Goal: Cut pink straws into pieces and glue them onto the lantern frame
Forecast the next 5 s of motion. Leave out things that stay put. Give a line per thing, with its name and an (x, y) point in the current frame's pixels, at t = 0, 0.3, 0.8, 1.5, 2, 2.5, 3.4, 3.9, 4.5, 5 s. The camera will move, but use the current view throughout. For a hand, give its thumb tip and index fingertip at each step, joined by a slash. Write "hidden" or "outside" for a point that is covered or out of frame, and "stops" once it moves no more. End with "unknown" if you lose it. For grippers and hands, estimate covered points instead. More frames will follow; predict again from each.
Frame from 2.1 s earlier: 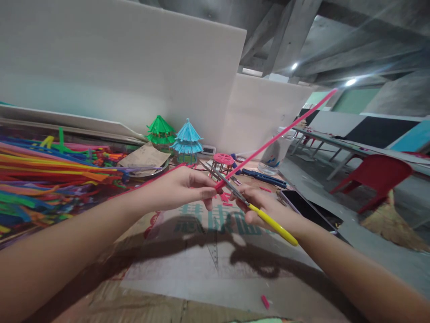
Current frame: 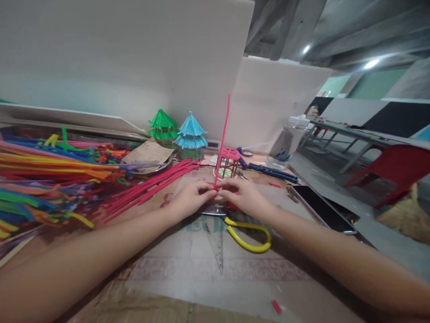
long pink pipe cleaner: (223, 140) (235, 143) (222, 147) (208, 141) (217, 140) (220, 141) (194, 143) (226, 129) (215, 129) (215, 126)

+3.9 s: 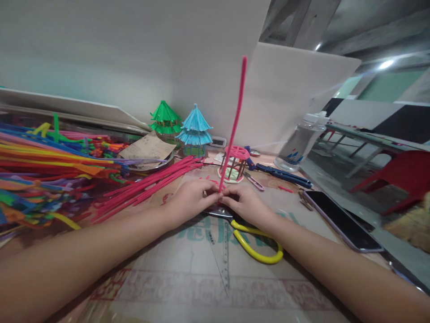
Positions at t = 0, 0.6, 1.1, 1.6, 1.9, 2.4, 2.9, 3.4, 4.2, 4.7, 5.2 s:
long pink pipe cleaner: (236, 124) (223, 123) (224, 120) (222, 116) (221, 127) (229, 115) (243, 130) (222, 148) (222, 134) (219, 137) (260, 124)
left hand: (221, 194)/(221, 197) (221, 195)/(219, 198) (221, 196)/(219, 200) (223, 196)/(220, 200) (221, 195)/(217, 200) (221, 198)/(220, 201) (222, 193)/(220, 198) (224, 193)/(222, 199) (227, 191)/(221, 199) (226, 190)/(222, 196) (225, 201)/(224, 208)
right hand: (221, 198)/(217, 201) (221, 199)/(217, 202) (220, 199)/(217, 203) (220, 200)/(217, 204) (219, 200)/(218, 203) (218, 202)/(219, 206) (219, 197)/(222, 204) (229, 190)/(229, 193) (221, 204)/(229, 200) (220, 205)/(227, 201) (224, 196)/(229, 199)

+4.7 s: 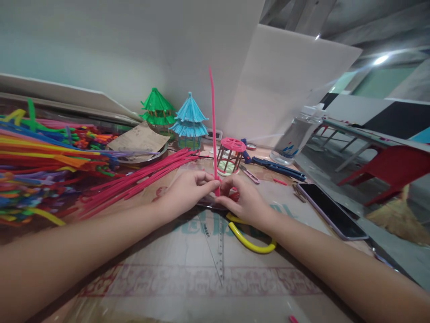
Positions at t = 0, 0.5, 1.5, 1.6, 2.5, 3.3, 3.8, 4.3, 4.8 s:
scissors with yellow and red handles: (232, 218) (232, 218) (232, 218) (232, 218) (234, 215) (239, 227) (239, 227) (236, 216) (268, 197)
long pink pipe cleaner: (214, 128) (257, 114) (242, 123) (227, 128) (214, 131) (229, 136) (252, 97) (274, 92) (249, 66)
left hand: (222, 183)/(217, 189) (220, 195)/(219, 202) (224, 192)/(221, 197) (223, 190)/(220, 194) (226, 180)/(223, 187) (233, 200)/(223, 207) (235, 202)/(227, 205) (231, 196)/(226, 202) (217, 171)/(207, 176)
right hand: (215, 199)/(223, 194) (219, 189)/(225, 192) (238, 208)/(235, 200) unknown

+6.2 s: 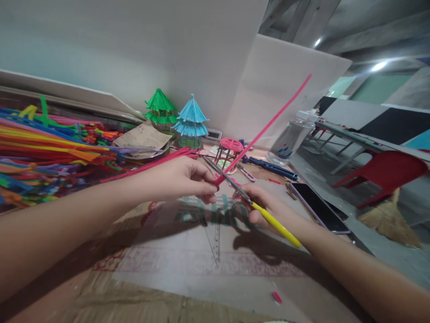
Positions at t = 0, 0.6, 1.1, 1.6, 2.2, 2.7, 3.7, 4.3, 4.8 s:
scissors with yellow and red handles: (253, 204) (252, 200) (223, 211) (220, 218) stops
long pink pipe cleaner: (267, 128) (245, 159) (230, 181) (229, 179) (245, 146) (230, 136) (247, 119) (295, 187) (252, 135)
short pink pipe cleaner piece: hidden (217, 180) (205, 151) (211, 174) (214, 176) (216, 183) (217, 188) (228, 179) (274, 181)
left hand: (218, 194)/(216, 196) (217, 191)/(214, 199) (208, 160)/(202, 166) (217, 179)/(210, 184) (218, 181)/(214, 188) (220, 191)/(215, 194) (229, 198)/(220, 203) (226, 205)/(220, 205) (222, 187)/(212, 188)
right hand: (245, 220)/(233, 199) (240, 210)/(236, 200) (228, 223)/(217, 200) (227, 191)/(220, 185) (226, 185)/(223, 185) (221, 187)/(214, 181) (219, 193)/(216, 195) (229, 170)/(226, 176) (271, 179)/(271, 181)

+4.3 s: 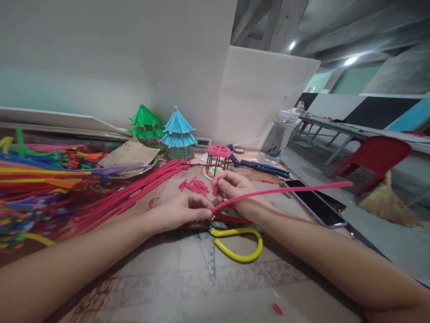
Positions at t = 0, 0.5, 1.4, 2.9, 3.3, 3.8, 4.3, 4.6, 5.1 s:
long pink pipe cleaner: (279, 190) (233, 141) (238, 138) (224, 150) (206, 156) (201, 161) (197, 152) (203, 152) (200, 158)
short pink pipe cleaner piece: (216, 188) (265, 182) stops
left hand: (217, 216)/(212, 216) (212, 197)/(203, 198) (214, 203)/(208, 208) (211, 194)/(206, 201) (210, 194)/(205, 201) (210, 195)/(207, 201) (210, 198)/(205, 202) stops
right hand: (215, 179)/(214, 185) (263, 180)/(264, 182) (218, 195)/(216, 196) (211, 188)/(218, 191) (203, 190)/(209, 192) (203, 193)/(211, 193) (203, 193)/(210, 194) (204, 189)/(211, 192) (205, 189)/(211, 190)

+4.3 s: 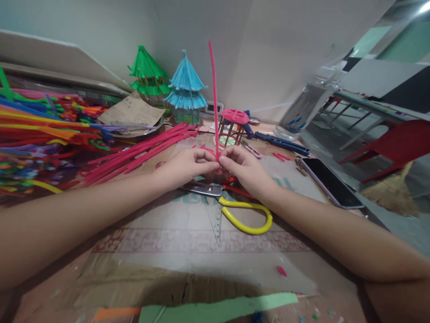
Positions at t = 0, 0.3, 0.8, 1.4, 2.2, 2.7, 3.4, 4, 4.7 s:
long pink pipe cleaner: (216, 101) (224, 103) (218, 112) (221, 108) (214, 98) (216, 113) (217, 113) (216, 104) (218, 115)

